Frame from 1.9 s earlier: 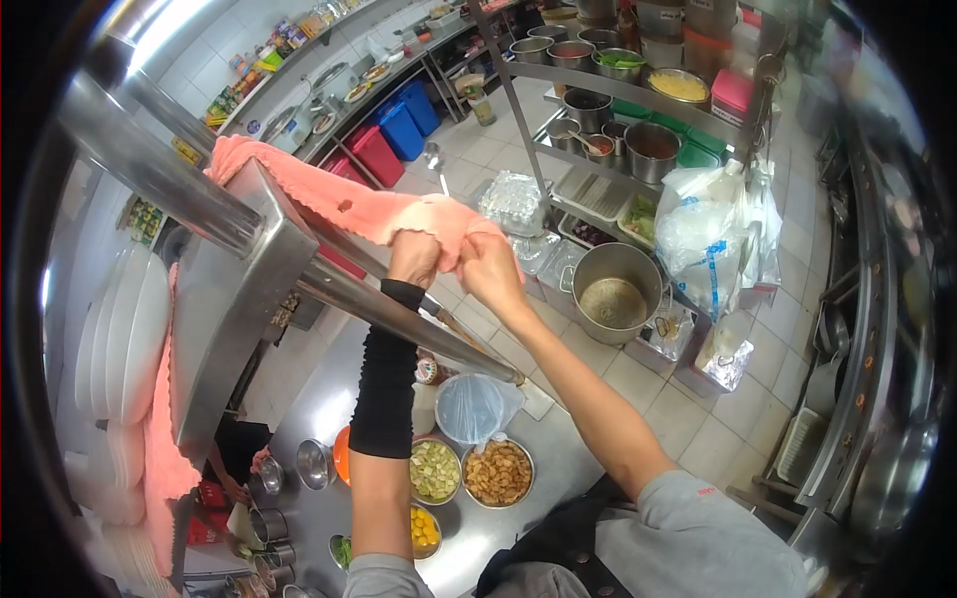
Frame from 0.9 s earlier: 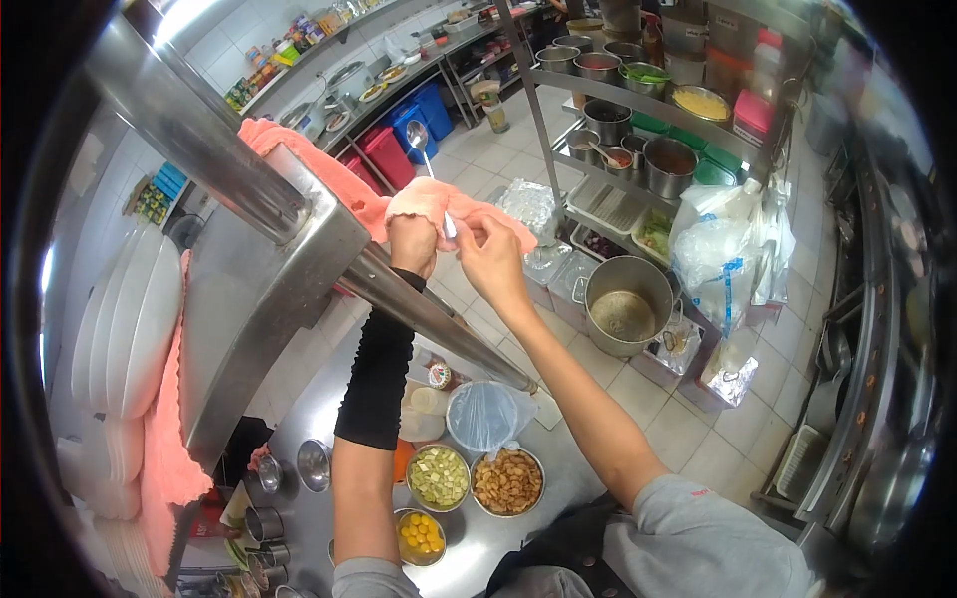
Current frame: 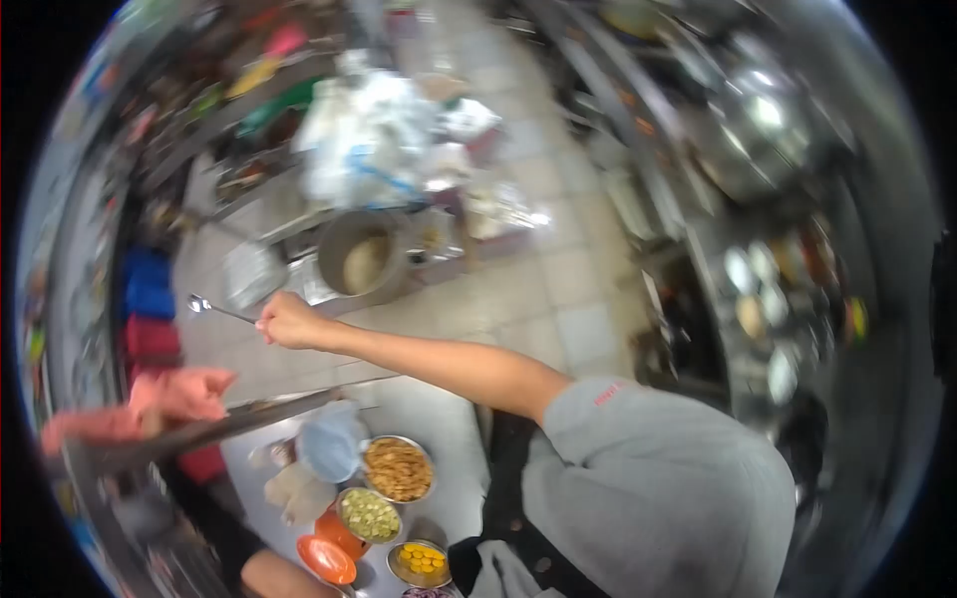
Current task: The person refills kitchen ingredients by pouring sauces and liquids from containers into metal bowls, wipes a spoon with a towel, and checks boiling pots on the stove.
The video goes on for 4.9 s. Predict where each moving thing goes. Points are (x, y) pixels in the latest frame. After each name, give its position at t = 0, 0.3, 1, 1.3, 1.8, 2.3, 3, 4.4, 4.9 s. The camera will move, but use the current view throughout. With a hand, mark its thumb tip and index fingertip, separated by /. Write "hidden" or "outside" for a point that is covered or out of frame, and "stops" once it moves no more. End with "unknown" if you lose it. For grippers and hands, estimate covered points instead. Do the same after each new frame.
salmon-pink towel: (149, 404) (169, 417) stops
long metal spoon: (229, 312) (582, 259) (681, 284) (708, 291) (734, 290) (725, 292) (727, 294) hidden hidden
left hand: (143, 436)/(143, 427) (265, 465)/(269, 444) (739, 316)/(734, 313) (752, 308)/(743, 305) (765, 297)/(758, 295) (672, 270)/(668, 272) (615, 272)/(610, 278) (711, 582)/(707, 580) unknown
right hand: (257, 326)/(270, 337) (606, 311)/(603, 325) (725, 347)/(716, 352) (739, 340)/(738, 344) (753, 310)/(745, 308) (742, 299)/(734, 295) (680, 392)/(667, 395) (548, 523)/(545, 518) (558, 579)/(555, 575)

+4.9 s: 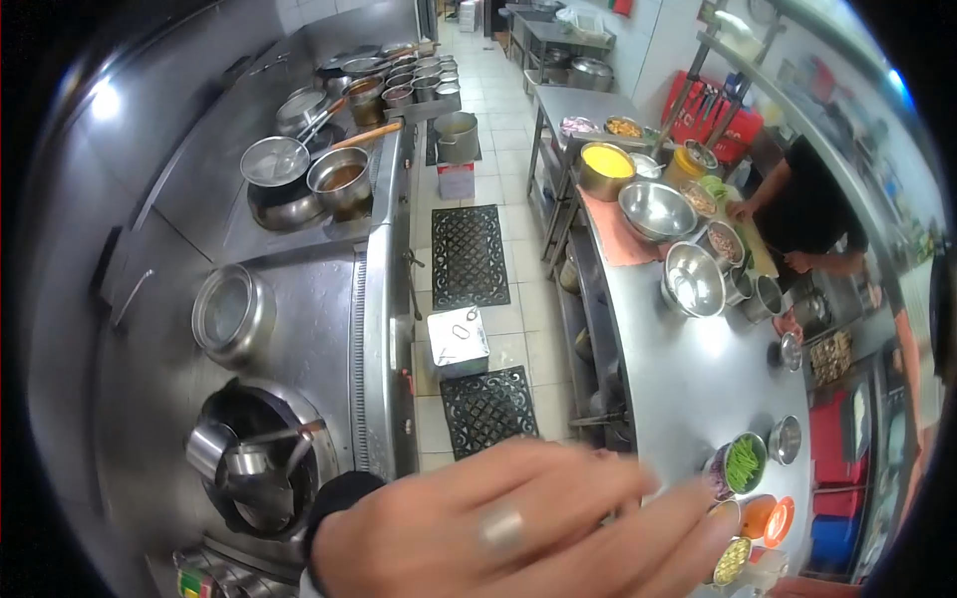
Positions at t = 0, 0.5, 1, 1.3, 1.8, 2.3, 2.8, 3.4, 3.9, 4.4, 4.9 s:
left hand: (677, 567)/(729, 517) (547, 233)/(554, 216) (449, 447)/(446, 454) (495, 512)/(499, 520) (467, 498)/(465, 504) (463, 533)/(478, 539) (535, 531)/(532, 534) (403, 558)/(412, 557) (394, 427)/(400, 425) (474, 295)/(475, 299) (449, 161)/(449, 164)
right hand: (589, 458)/(588, 455) (577, 359)/(575, 362) (568, 334)/(571, 337) (561, 329)/(559, 332) (533, 348)/(532, 351) (499, 383)/(495, 386) (427, 384)/(428, 384) (491, 401)/(496, 400) (567, 417)/(569, 420) (547, 259)/(546, 260) (504, 157)/(503, 160)

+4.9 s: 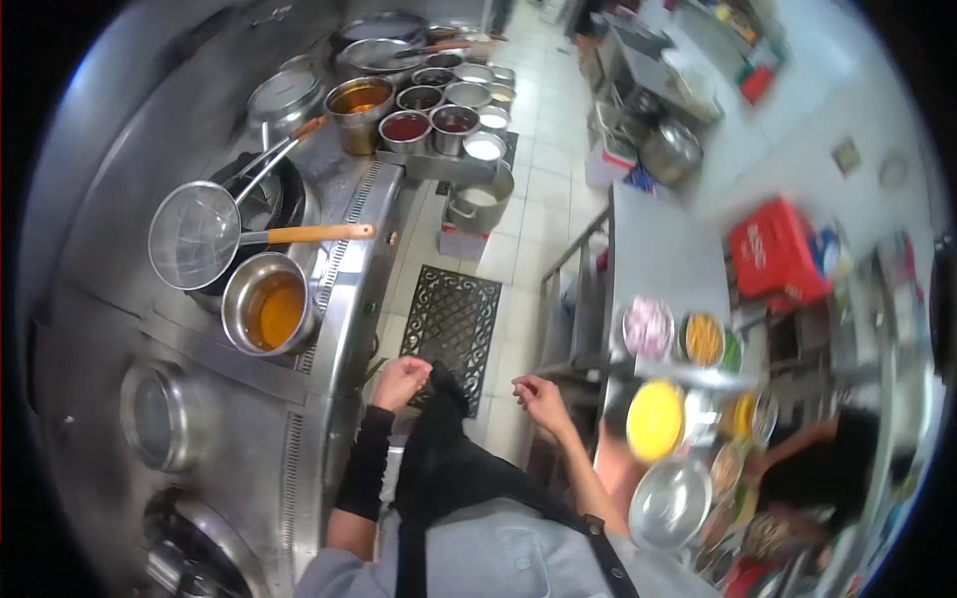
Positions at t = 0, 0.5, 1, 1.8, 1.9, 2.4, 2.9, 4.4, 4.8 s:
steel pot of dark red sauce: (455, 124) (455, 124) (454, 119) (453, 110) (451, 100) (389, 100) (312, 453) hidden hidden
left hand: (428, 369)/(428, 370) (450, 146)/(449, 151) (451, 129)/(445, 130) (447, 120)/(443, 122) (446, 111)/(442, 113) (393, 114)/(393, 124) (359, 489)/(374, 498) unknown
right hand: (519, 386)/(515, 383) (504, 144)/(502, 148) (478, 110)/(481, 111) (476, 103)/(479, 100) (475, 90)/(477, 86) (418, 77)/(421, 72) (298, 403)/(293, 398) unknown

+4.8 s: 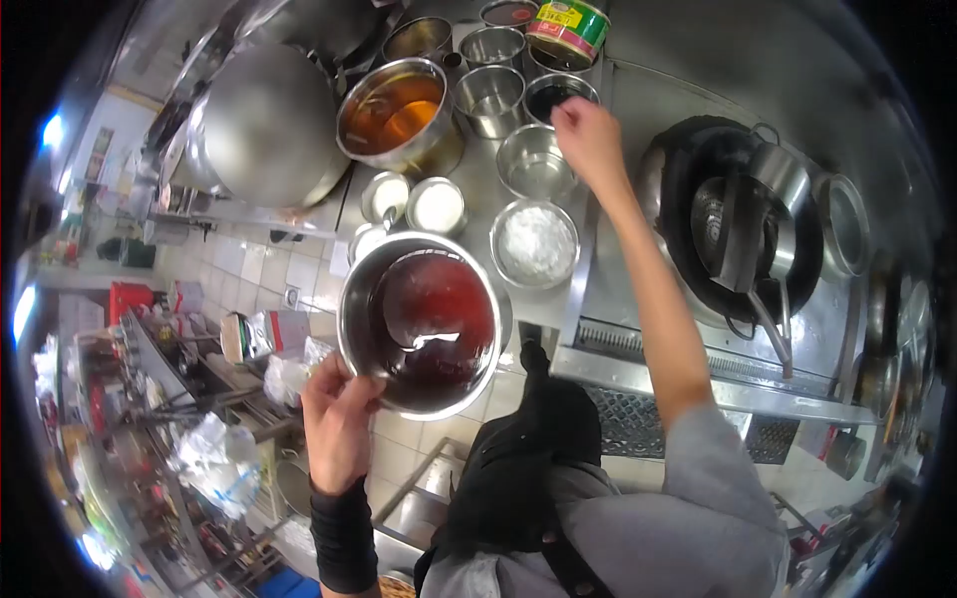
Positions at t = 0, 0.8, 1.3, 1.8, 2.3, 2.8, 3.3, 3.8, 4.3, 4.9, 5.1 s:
steel pot of dark red sauce: (420, 324) (344, 256) (364, 198) (467, 21) (474, 16) (487, 48) (491, 55) hidden hidden hidden hidden
plain steel pot: (492, 49) (478, 44) outside (698, 17) (814, 179) (825, 204) (830, 231) (849, 327) (754, 504) (777, 542) (805, 530)
left hand: (375, 381)/(368, 380) (309, 290)/(301, 289) (320, 230)/(316, 229) (415, 28)/(420, 30) (450, 18)/(451, 22) (456, 47)/(456, 49) (469, 56)/(465, 64) (571, 78)/(575, 60) (667, 454)/(664, 454) (745, 505)/(747, 512) (782, 493)/(783, 499)
right hand: (559, 112)/(563, 117) (496, 44)/(510, 49) outside (739, 59)/(731, 69) (835, 240)/(831, 244) (842, 266)/(838, 271) (843, 290)/(840, 293) (839, 377)/(830, 377) (737, 521)/(729, 519) (761, 555)/(752, 556) (789, 547)/(781, 548)

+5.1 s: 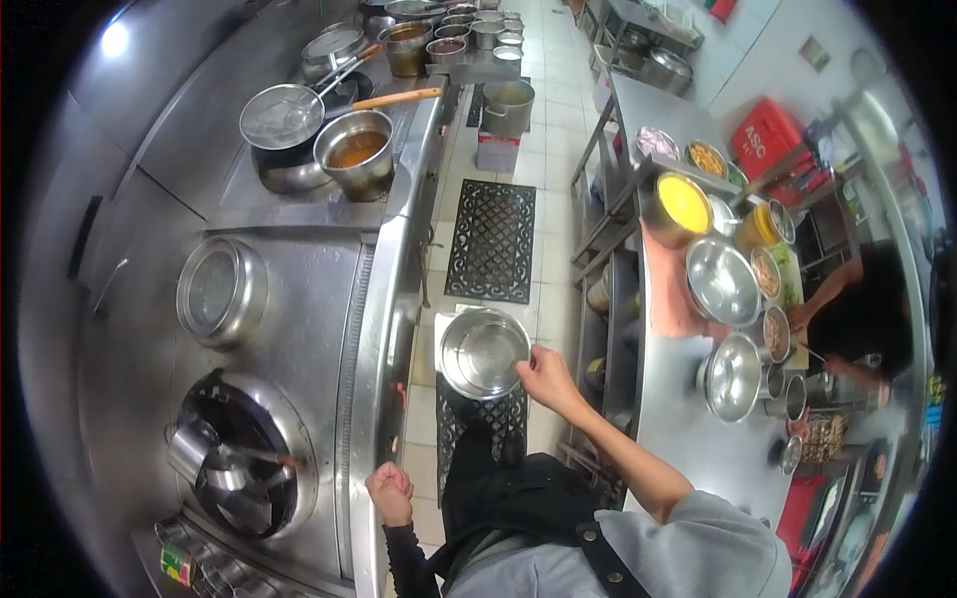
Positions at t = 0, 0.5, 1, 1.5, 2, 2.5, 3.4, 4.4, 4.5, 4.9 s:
plain steel pot: (484, 353) (523, 153) (488, 28) (480, 37) (480, 34) (482, 40) hidden hidden hidden hidden
dark bottle with yellow label: hidden hidden hidden hidden hidden hidden (585, 329) (614, 373) (609, 358) (612, 330)
left hand: (397, 476)/(397, 484) (413, 251)/(418, 258) (449, 221)/(449, 225) (460, 201)/(461, 208) (426, 291)/(427, 294) (466, 369)/(463, 366) (467, 318)/(472, 311) (504, 373)/(505, 373) (507, 375)/(508, 375) (518, 381)/(520, 382)
right hand: (522, 362)/(532, 366) (542, 160)/(537, 167) (493, 33)/(489, 37) (484, 46)/(479, 50) (479, 38)/(481, 47) (480, 37)/(477, 39) (564, 354)/(561, 356) (595, 387)/(601, 386) (591, 376)/(599, 373) (621, 416)/(629, 423)

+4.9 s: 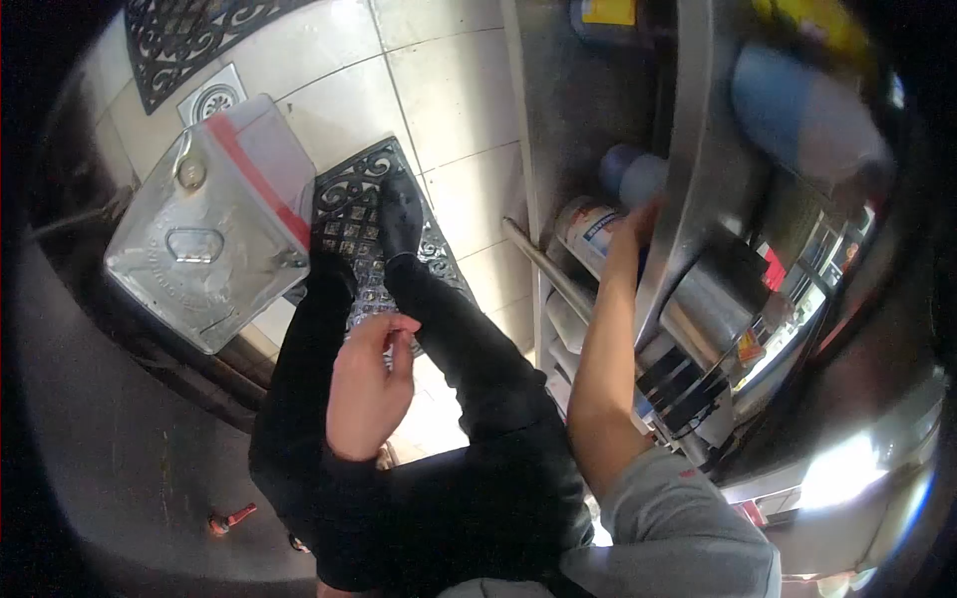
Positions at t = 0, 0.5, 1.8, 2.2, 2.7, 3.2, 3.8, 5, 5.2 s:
translucent plastic jug: (636, 176) (639, 168) (605, 78) hidden hidden hidden hidden hidden hidden
left hand: (405, 337)/(410, 329) (420, 327)/(423, 309) (422, 328)/(429, 311) unknown
right hand: (637, 202)/(648, 209) (623, 168)/(648, 192) (600, 64)/(612, 73) unknown

